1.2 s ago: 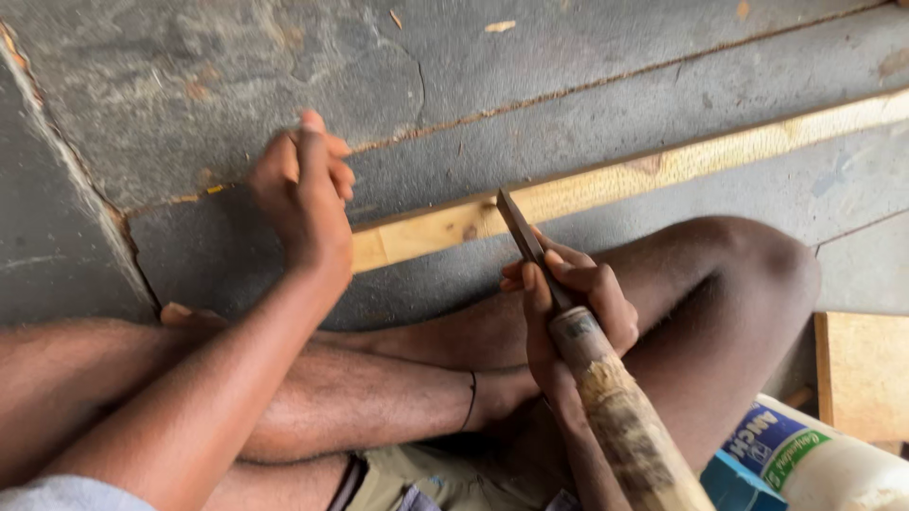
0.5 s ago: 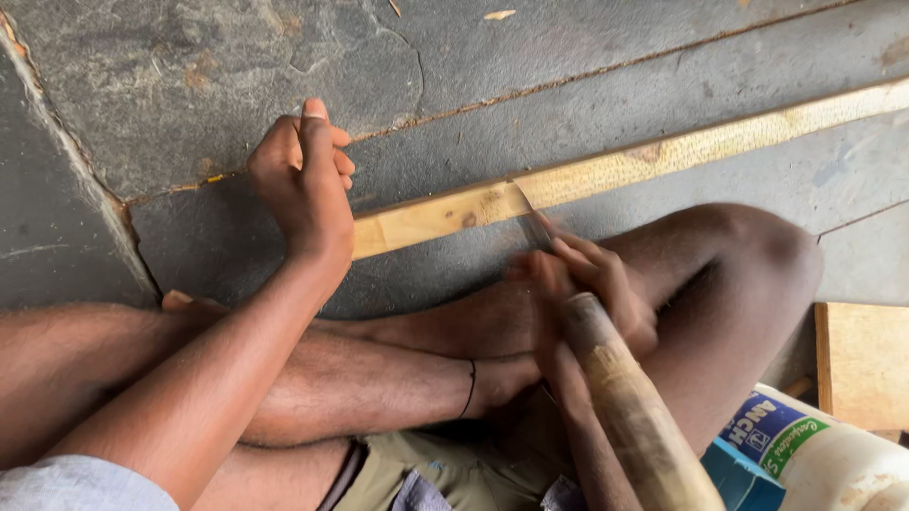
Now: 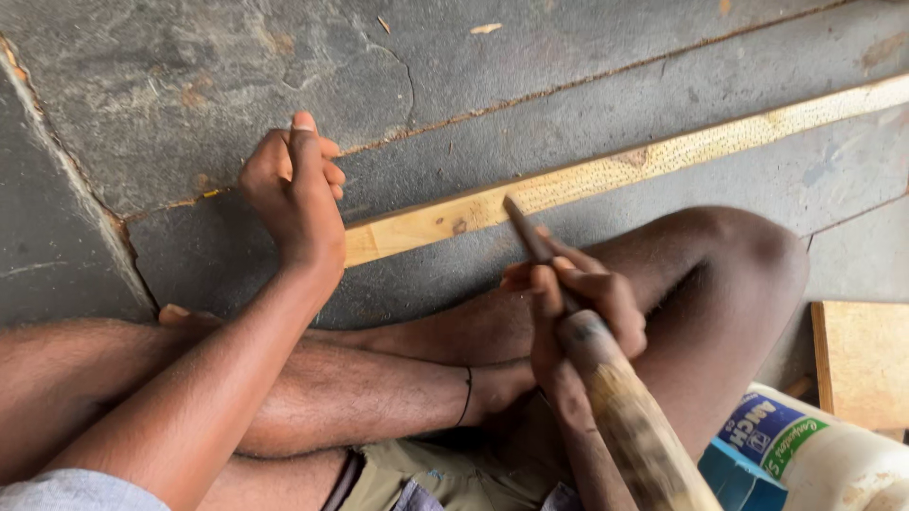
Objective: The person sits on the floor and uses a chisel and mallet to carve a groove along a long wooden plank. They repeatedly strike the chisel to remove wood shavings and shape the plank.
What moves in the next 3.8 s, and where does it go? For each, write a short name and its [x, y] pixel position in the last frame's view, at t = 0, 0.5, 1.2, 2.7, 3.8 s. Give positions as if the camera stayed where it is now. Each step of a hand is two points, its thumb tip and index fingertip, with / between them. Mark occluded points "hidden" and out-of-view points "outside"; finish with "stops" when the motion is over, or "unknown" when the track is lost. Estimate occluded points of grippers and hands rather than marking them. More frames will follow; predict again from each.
wooden-handled chisel: [596, 355] [631, 380] [626, 362] [613, 342] outside
left hand: [303, 116]/[328, 160] [295, 116]/[323, 155] [294, 112]/[322, 156] [291, 105]/[317, 147] [517, 284]/[525, 278]
right hand: [554, 271]/[566, 267] [583, 276]/[595, 267] [585, 272]/[605, 255] [571, 263]/[589, 257] [654, 480]/[695, 488]

